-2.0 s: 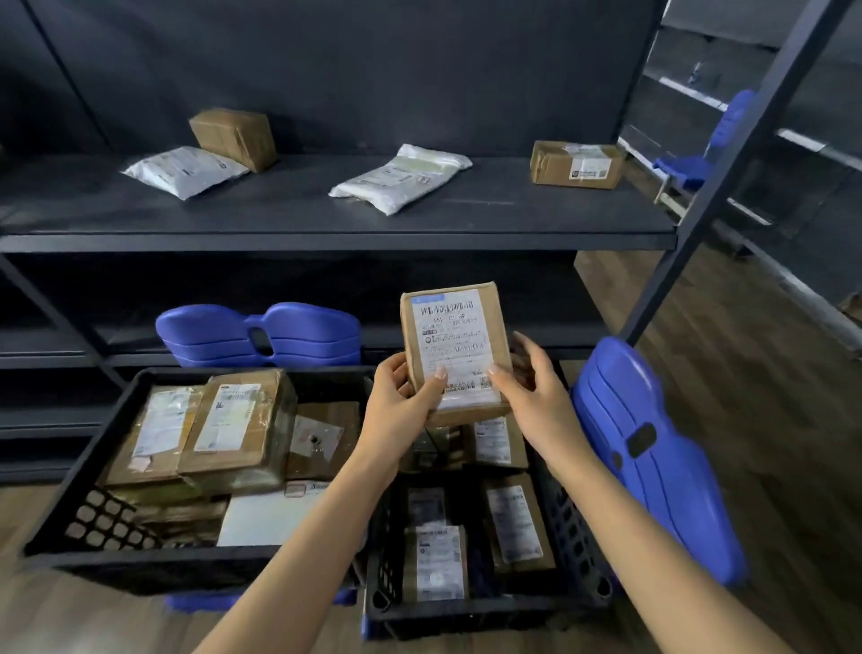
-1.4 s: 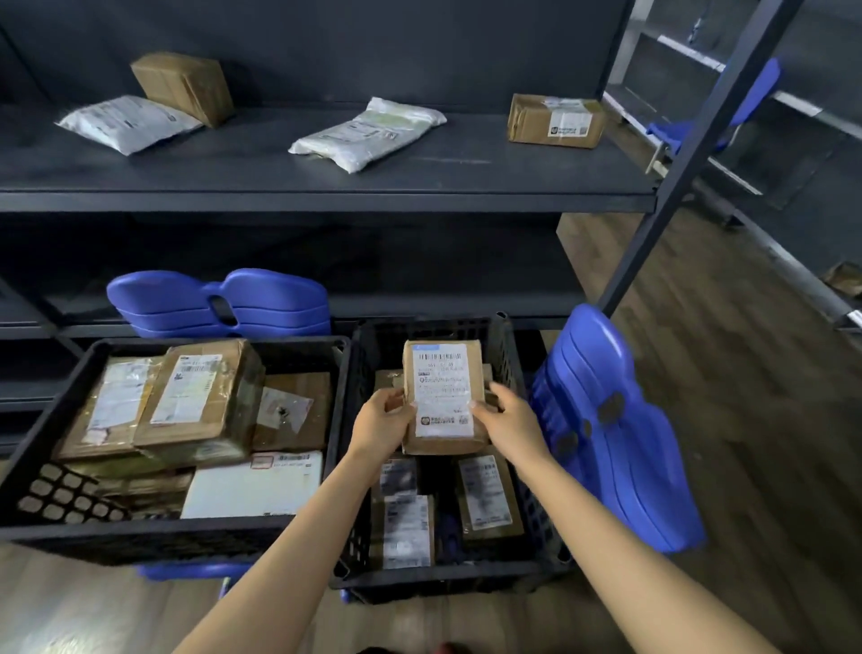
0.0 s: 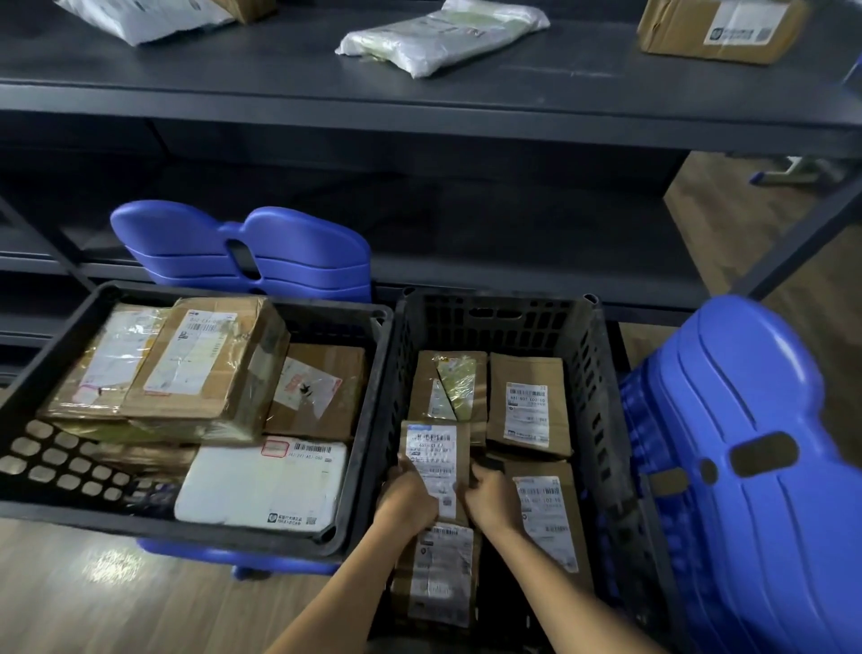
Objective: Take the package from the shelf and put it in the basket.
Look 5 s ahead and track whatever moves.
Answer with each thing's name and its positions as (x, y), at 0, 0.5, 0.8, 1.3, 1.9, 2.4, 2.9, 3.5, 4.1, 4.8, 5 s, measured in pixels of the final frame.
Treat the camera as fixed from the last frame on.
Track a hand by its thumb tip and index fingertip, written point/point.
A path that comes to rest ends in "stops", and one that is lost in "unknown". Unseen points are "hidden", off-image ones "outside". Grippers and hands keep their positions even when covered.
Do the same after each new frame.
wide taped cardboard box: (722, 27) (722, 27) (722, 27) (722, 27) (722, 27) (722, 27) (714, 20) (697, 41) (704, 8) (565, 217) (507, 278)
left hand: (422, 501)/(396, 452) (422, 514)/(414, 458) (425, 518)/(420, 467) (439, 492)/(430, 436) (463, 216)/(454, 170) outside outside outside/(641, 25) outside (471, 198)/(458, 182) (381, 271)/(383, 253)
right hand: (451, 483)/(450, 466) (457, 491)/(456, 444) (455, 506)/(447, 459) (482, 475)/(472, 424) (554, 230)/(564, 190) (739, 12)/outside outside outside/(774, 23) outside (679, 227)/(716, 177) (656, 302)/(656, 257)

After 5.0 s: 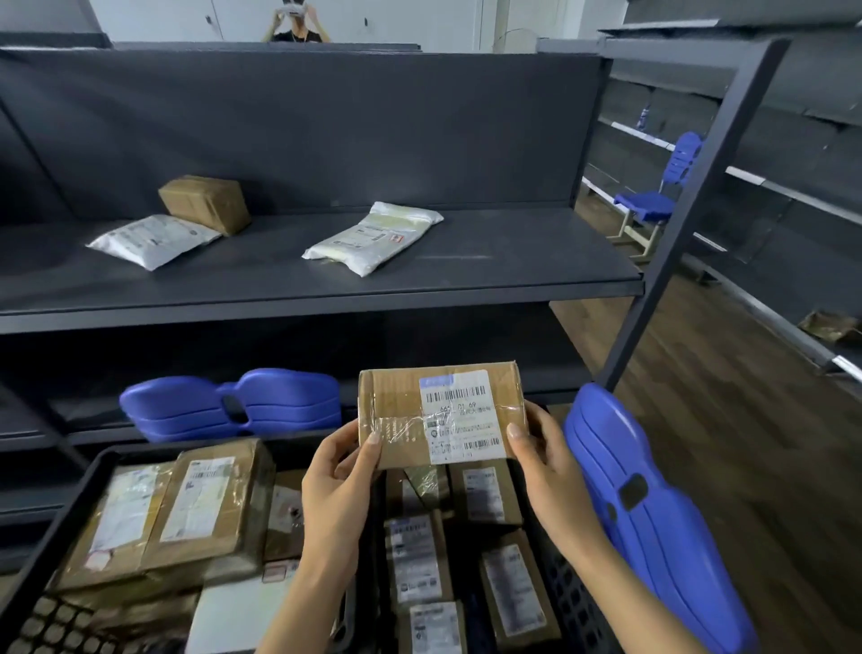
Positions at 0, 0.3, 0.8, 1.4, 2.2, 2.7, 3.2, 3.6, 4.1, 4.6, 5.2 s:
wide taped cardboard box: (442, 414) (433, 444) (446, 466) (346, 482) (169, 557) (146, 589) (105, 613) (111, 623) (119, 628) (115, 629) (115, 620)
left hand: (377, 436)/(372, 419) (362, 475)/(354, 462) (382, 507)/(375, 485) (276, 515)/(271, 498) (66, 590)/(61, 585) (48, 616)/(52, 604) outside/(5, 634) outside/(14, 648) outside/(21, 648) (53, 630)/(35, 592) (82, 636)/(76, 587)
right hand: (509, 428)/(511, 399) (496, 456)/(497, 423) (511, 471)/(507, 445) (395, 489)/(414, 462) (203, 567)/(231, 536) (169, 595)/(195, 570) (128, 619)/(143, 604) (134, 638)/(151, 626) (148, 638)/(162, 635) (130, 616)/(180, 575) (83, 651)/(134, 596)

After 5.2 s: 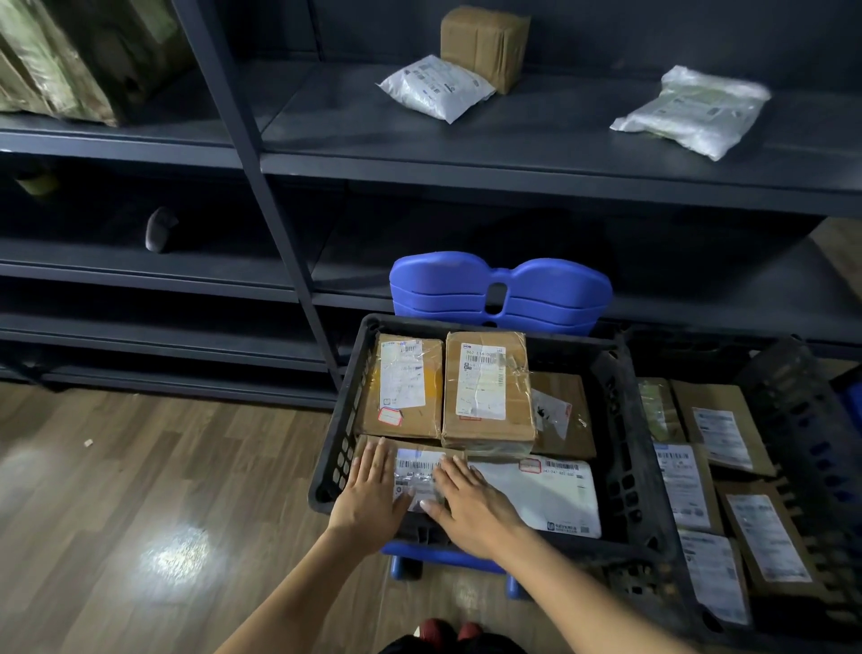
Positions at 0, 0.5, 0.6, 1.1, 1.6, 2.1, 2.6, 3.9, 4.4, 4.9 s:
small white mailer with blue stamp: (436, 89) (436, 89) (436, 89) (436, 89) (436, 89) (436, 89) (445, 93) (567, 317) (642, 358) (814, 412)
left hand: (411, 483)/(389, 438) (433, 394)/(419, 348) (440, 378)/(426, 333) (491, 253)/(470, 208) (489, 130)/(464, 91) (430, 73)/(407, 49) (419, 64)/(414, 85) (554, 314)/(541, 308) (649, 370)/(605, 352) (833, 423)/(756, 397)
right hand: (423, 497)/(437, 458) (453, 409)/(461, 368) (463, 389)/(474, 350) (530, 253)/(541, 210) (543, 129)/(554, 95) (485, 89)/(494, 96) (467, 86)/(475, 105) (626, 329)/(602, 324) (703, 396)/(691, 382) outside

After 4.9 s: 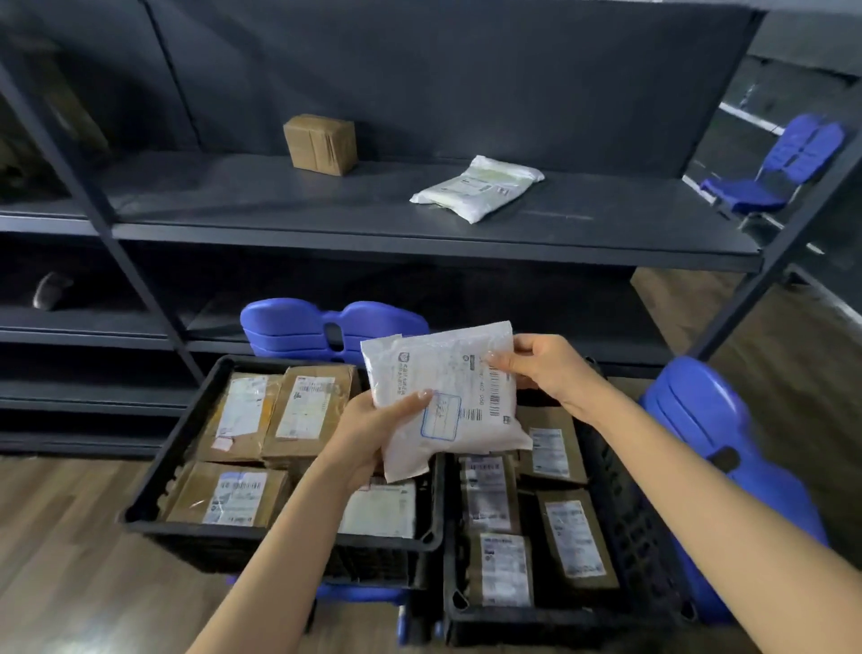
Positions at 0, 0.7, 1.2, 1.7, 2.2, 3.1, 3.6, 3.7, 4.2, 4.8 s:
small white mailer with blue stamp: (446, 395) (471, 401) (462, 370) (489, 379) (581, 432) (569, 502) (559, 515) (559, 518) (559, 510) (561, 523)
left hand: (431, 398)/(424, 390) (411, 384)/(431, 394) (446, 382)/(445, 376) (470, 383)/(468, 382) (545, 439)/(526, 431) (554, 529)/(540, 509) (558, 533)/(535, 522) (559, 536)/(543, 529) (564, 535)/(550, 497) (558, 526)/(541, 489)
right hand: (485, 355)/(481, 350) (517, 369)/(514, 368) (485, 370)/(480, 369) (523, 377)/(523, 374) (617, 436)/(613, 428) (600, 522)/(603, 491) (584, 519)/(572, 517) (580, 527)/(569, 522) (564, 533)/(586, 491) (575, 526)/(571, 484)

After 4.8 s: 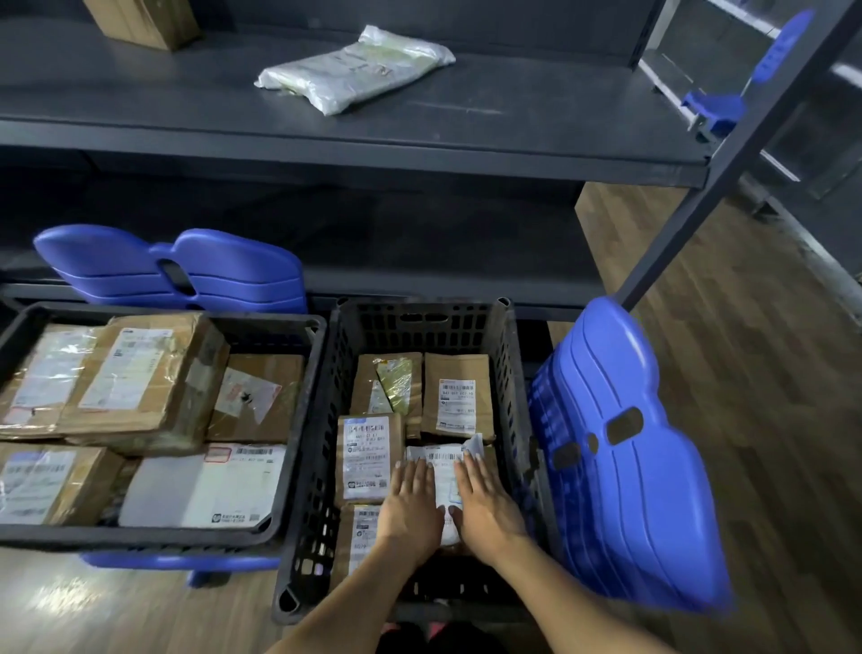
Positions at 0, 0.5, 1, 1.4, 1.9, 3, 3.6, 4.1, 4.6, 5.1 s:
long white mailer with red sticker: (354, 70) (354, 70) (354, 70) (354, 70) (358, 74) (308, 94) (220, 196) (273, 234) (313, 287) (321, 286)
left hand: (439, 498)/(427, 455) (367, 427)/(354, 376) (116, 259)/(120, 198) (159, 133)/(153, 88) (261, 68)/(257, 60) (193, 94)/(202, 81) (103, 217)/(112, 208) (169, 261)/(180, 263) (212, 270)/(227, 284) (225, 269)/(236, 283)
right hand: (459, 496)/(460, 448) (417, 422)/(410, 379) (273, 245)/(301, 206) (280, 125)/(311, 94) (337, 68)/(363, 64) (284, 97)/(296, 69) (176, 148)/(197, 155) (275, 212)/(267, 201) (335, 272)/(332, 261) (355, 285)/(349, 269)

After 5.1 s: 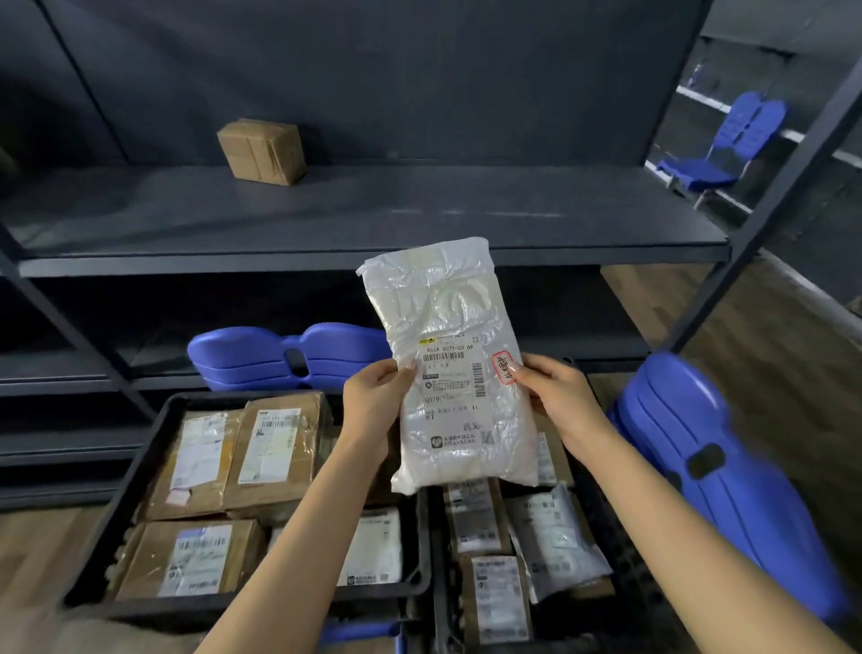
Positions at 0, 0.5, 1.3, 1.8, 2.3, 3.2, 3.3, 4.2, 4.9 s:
long white mailer with red sticker: (451, 364) (466, 342) (543, 351) (534, 381) (518, 417) (501, 436) (501, 437) (498, 442) (513, 429)
left hand: (417, 361)/(420, 370) (446, 354)/(445, 359) (453, 373)/(439, 369) (456, 396)/(443, 395) (447, 446)/(440, 410) (466, 449)/(439, 447) (469, 454)/(449, 454) (483, 458)/(449, 425) (494, 433)/(467, 405)
right hand: (508, 364)/(504, 353) (562, 404)/(541, 407) (605, 355)/(598, 348) (598, 379)/(598, 373) (575, 433)/(583, 393) (561, 438)/(565, 411) (561, 434)/(563, 413) (518, 447)/(533, 417) (529, 432)/(532, 400)

